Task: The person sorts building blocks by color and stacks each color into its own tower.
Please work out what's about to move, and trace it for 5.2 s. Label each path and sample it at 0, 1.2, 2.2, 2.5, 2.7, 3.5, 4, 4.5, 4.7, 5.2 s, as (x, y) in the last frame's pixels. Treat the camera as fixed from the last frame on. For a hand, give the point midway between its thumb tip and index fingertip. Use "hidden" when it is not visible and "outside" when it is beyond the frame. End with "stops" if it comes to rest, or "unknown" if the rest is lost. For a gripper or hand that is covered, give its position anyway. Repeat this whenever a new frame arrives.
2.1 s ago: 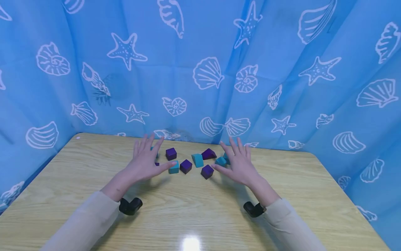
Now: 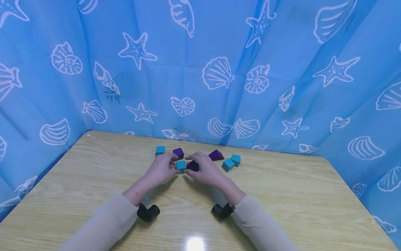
teal cube block: (181, 167) (182, 164) (174, 176) (169, 180) (167, 182) (163, 183) stops
left hand: (183, 165) (185, 164) (176, 176) (173, 182) (171, 183) (167, 184) stops
right hand: (189, 165) (188, 163) (180, 177) (176, 182) (173, 183) (170, 185) (170, 180) (171, 157) (169, 151) (165, 144)

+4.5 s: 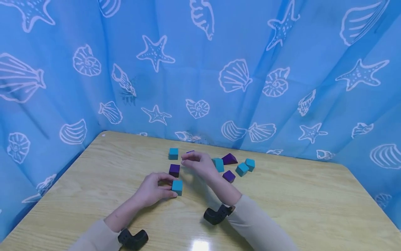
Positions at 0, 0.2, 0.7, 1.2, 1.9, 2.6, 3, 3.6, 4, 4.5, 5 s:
teal cube block: (174, 153) (174, 153) (174, 153) (174, 153) (172, 154) (175, 151) (182, 157) (187, 172) (190, 177) (189, 183) (187, 188)
right hand: (186, 159) (183, 153) (179, 146) (176, 147) (177, 153) (179, 151) (186, 156) (191, 170) (194, 176) (193, 182) (191, 187)

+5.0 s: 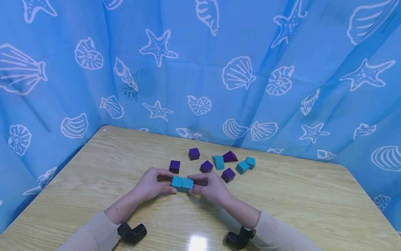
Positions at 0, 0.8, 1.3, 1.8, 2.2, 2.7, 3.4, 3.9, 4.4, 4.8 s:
right hand: (192, 184) (192, 184) (192, 184) (201, 174) (213, 172) (231, 167) (246, 164) (250, 164) (247, 165) (247, 165)

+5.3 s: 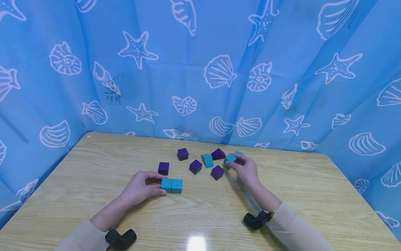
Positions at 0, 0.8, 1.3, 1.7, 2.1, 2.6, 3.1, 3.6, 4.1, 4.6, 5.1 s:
teal cube block: (230, 160) (219, 157) (209, 161) (196, 166) (182, 172) (170, 176) (167, 179) stops
right hand: (233, 158) (222, 156) (212, 160) (198, 165) (184, 170) (171, 174) (168, 178) (168, 178) (183, 168) (217, 156) (233, 154)

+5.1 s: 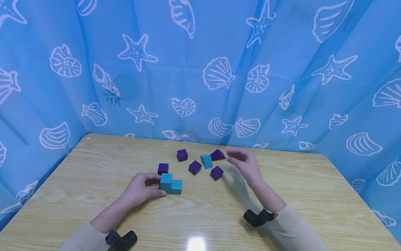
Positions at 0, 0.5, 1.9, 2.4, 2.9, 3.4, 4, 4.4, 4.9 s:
teal cube block: (236, 157) (236, 157) (237, 157) (237, 156) (236, 155) (237, 152) (232, 150) (223, 153) (207, 161)
right hand: (232, 155) (241, 152) (241, 153) (239, 155) (239, 153) (240, 150) (234, 149) (225, 153) (209, 160)

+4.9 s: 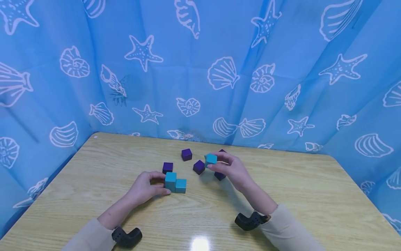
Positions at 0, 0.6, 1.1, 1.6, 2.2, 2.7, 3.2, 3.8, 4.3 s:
teal cube block: (211, 160) (197, 167) (189, 174) (183, 178) stops
right hand: (213, 160) (200, 166) (191, 173) (184, 177) (182, 179) (185, 176) (200, 167) (212, 156) (214, 155)

